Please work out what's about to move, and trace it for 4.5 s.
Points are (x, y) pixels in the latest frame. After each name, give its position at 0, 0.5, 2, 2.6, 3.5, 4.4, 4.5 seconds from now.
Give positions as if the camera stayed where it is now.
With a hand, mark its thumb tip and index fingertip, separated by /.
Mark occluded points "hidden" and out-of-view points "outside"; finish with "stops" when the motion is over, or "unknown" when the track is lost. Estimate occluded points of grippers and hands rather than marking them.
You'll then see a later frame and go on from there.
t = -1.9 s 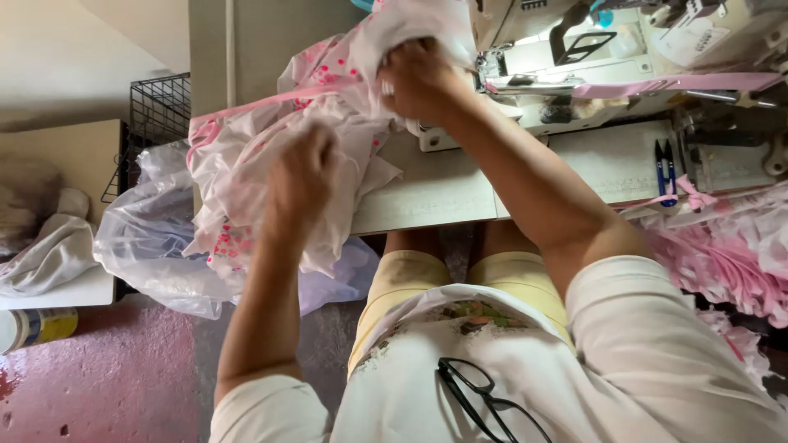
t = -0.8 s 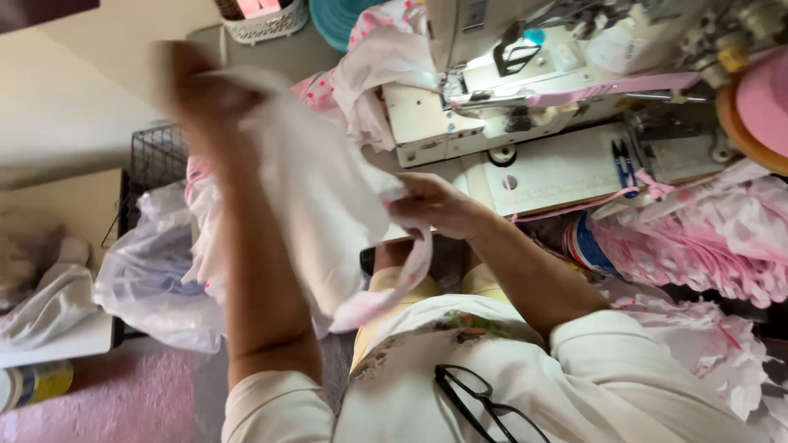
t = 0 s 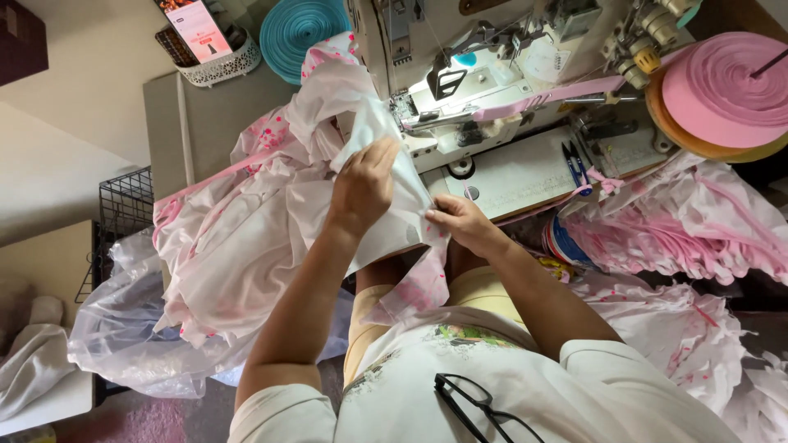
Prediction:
white garment with pink flowers: (388, 209) (398, 211) (399, 184) (368, 163) (340, 99) (355, 160) (381, 189)
left hand: (385, 168)/(398, 145) (412, 160)/(407, 128) (385, 241)/(390, 237) (365, 180)/(359, 164) (373, 110)/(371, 94) (396, 181)/(398, 152) (390, 196)/(385, 185)
right hand: (424, 216)/(424, 220) (445, 213)/(446, 223) (527, 174)/(518, 163) (427, 182)/(424, 190) (410, 156)/(404, 146) (418, 246)/(410, 241) (466, 227)/(467, 221)

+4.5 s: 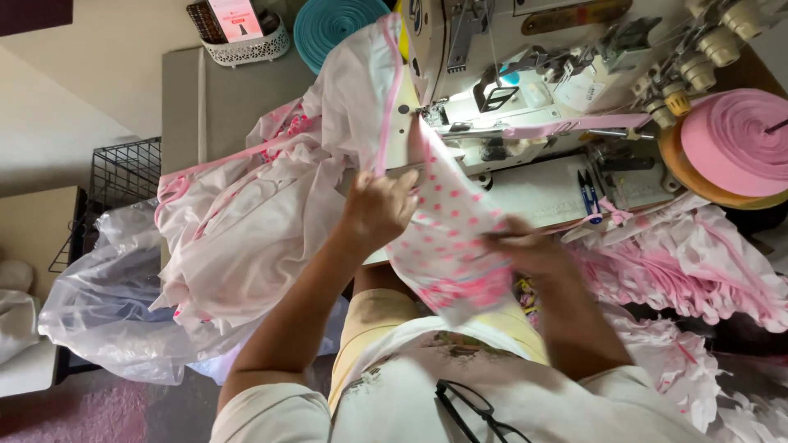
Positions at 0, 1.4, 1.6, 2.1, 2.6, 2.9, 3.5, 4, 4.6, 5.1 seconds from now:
white garment with pink flowers: (406, 191) (397, 182) (398, 172) (404, 164) (409, 161) (404, 152) (401, 145) (394, 116) (327, 90) (348, 70)
left hand: (413, 199)/(408, 188) (421, 170)/(423, 144) (438, 148)/(431, 128) (443, 197)/(445, 173) (418, 169)/(413, 138) (401, 128)/(396, 99) (394, 240)/(401, 232) (374, 168)/(383, 162) (297, 137)/(287, 87) (346, 248)/(352, 240)
right hand: (485, 238)/(485, 233) (450, 213)/(455, 220) (471, 190)/(470, 197) (454, 191)/(462, 199) (459, 207)/(458, 209) (441, 201)/(441, 205) (449, 198)/(451, 176) (441, 156)/(432, 148) (432, 202)/(424, 186) (396, 235)/(377, 194)

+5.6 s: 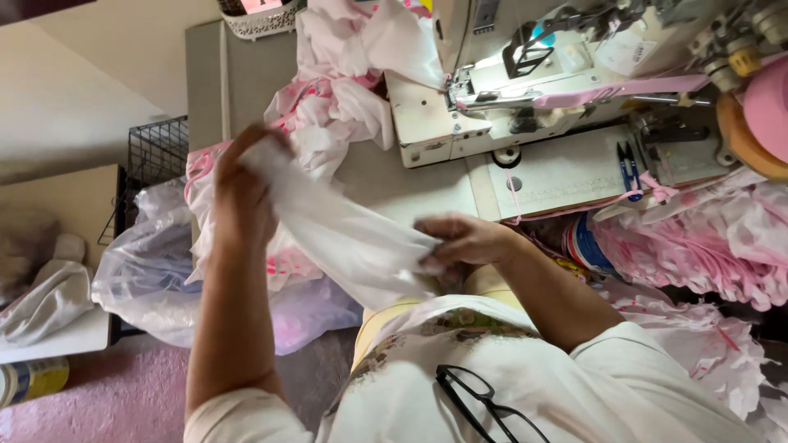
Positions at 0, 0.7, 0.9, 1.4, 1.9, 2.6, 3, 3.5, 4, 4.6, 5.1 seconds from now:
white garment with pink flowers: (345, 234) (427, 200) (439, 208) (433, 178) (419, 137) (416, 141) (422, 137) (432, 146) (432, 172) (426, 163) (401, 105)
left hand: (260, 184)/(285, 149) (446, 150)/(451, 126) (460, 146)/(457, 111) (401, 204)/(409, 183) (426, 217)/(434, 209) (436, 213)/(447, 187) (436, 181)/(427, 143) (422, 152)/(428, 130) (374, 204)/(382, 207) (406, 212)/(407, 186) (401, 88)/(415, 58)
right hand: (427, 264)/(411, 247) (474, 234)/(469, 233) (487, 220)/(478, 209) (487, 201)/(482, 180) (465, 172)/(474, 171) (459, 179)/(453, 177) (478, 203)/(478, 211) (461, 155)/(460, 160) (583, 194)/(577, 185) (471, 166)/(467, 176) (463, 162)/(463, 175)

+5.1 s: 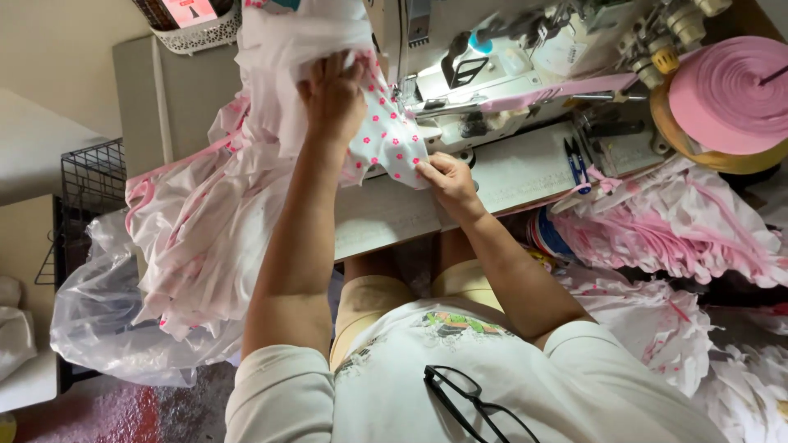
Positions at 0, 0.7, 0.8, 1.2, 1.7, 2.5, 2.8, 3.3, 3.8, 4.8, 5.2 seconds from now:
white garment with pink flowers: (351, 111) (338, 76) (338, 73) (369, 154) (370, 200) (346, 174) (359, 191) (374, 182) (375, 156) (366, 136) (328, 97)
left hand: (349, 93)/(361, 63) (352, 84)/(366, 59) (346, 85)/(364, 57) (383, 229)/(376, 224) (423, 271)/(424, 260) (373, 129)/(376, 109) (377, 146)/(379, 116) (389, 119)/(384, 110) (405, 175)/(396, 131) (370, 225)/(381, 217) (335, 123)/(342, 115)
right hand: (418, 164)/(421, 177) (410, 149)/(407, 128) (409, 149)/(406, 127) (419, 178)/(402, 175) (491, 189)/(501, 185) (397, 201)/(396, 200) (406, 204)/(407, 208) (453, 170)/(453, 173) (443, 190)/(440, 192) (432, 182)/(430, 158) (410, 139)/(405, 134)

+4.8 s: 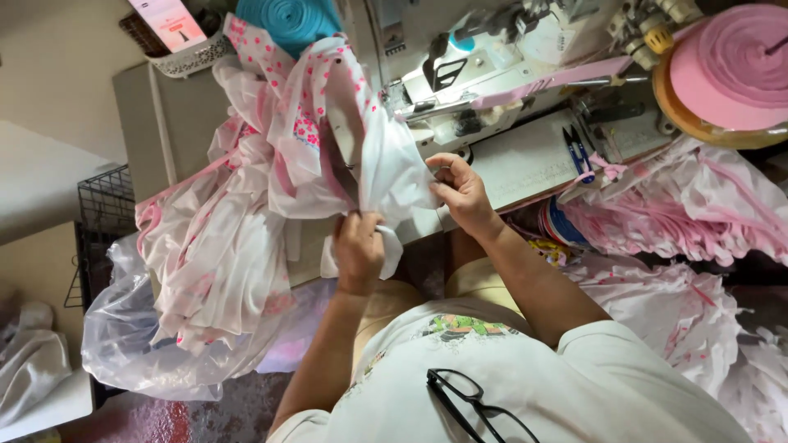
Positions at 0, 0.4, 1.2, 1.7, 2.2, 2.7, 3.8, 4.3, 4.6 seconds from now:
white garment with pink flowers: (357, 148) (312, 115) (278, 93) (257, 73) stops
white garment with pink flowers: hidden hidden (214, 239) (215, 223) (134, 217) (366, 201) (374, 157) (363, 133) (363, 149)
left hand: (373, 232)/(382, 223) (329, 135)/(334, 127) (238, 190)/(240, 168) (163, 192)/(152, 185) outside (354, 102)/(354, 93) (371, 219)/(368, 196) (331, 120)/(320, 91) (407, 234)/(415, 221)
right hand: (431, 184)/(427, 161) (404, 144)/(398, 140) (292, 156)/(277, 122) (243, 186)/(249, 137) (199, 156)/(194, 149) (405, 228)/(399, 218) (440, 214)/(438, 217) (413, 175)/(412, 181) (426, 187)/(416, 167)

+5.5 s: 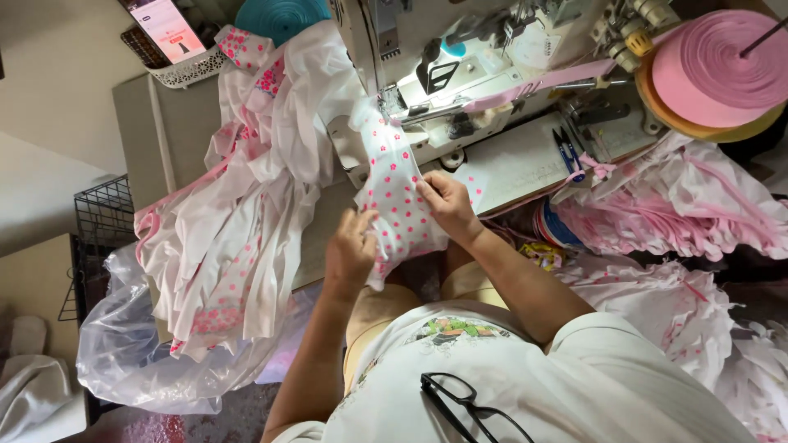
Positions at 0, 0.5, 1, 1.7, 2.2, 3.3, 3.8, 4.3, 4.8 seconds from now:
white garment with pink flowers: (376, 172) (359, 143) (347, 120) (303, 92) (379, 178) (341, 161) (345, 163) (343, 162) (355, 177)
left hand: (369, 235)/(377, 214) (347, 118)/(349, 111) (366, 143)/(372, 123) (306, 134)/(316, 117) (384, 250)/(383, 245) (378, 159)/(386, 137) (388, 160)/(386, 147) (392, 190)/(378, 125) (392, 193)/(383, 149)
right hand: (417, 182)/(417, 192) (419, 182)/(417, 190) (414, 172)/(409, 149) (411, 168)/(399, 155) (503, 199)/(525, 212) (405, 210)/(407, 209) (445, 174)/(436, 179) (411, 172)/(400, 183) (435, 219)/(434, 221)

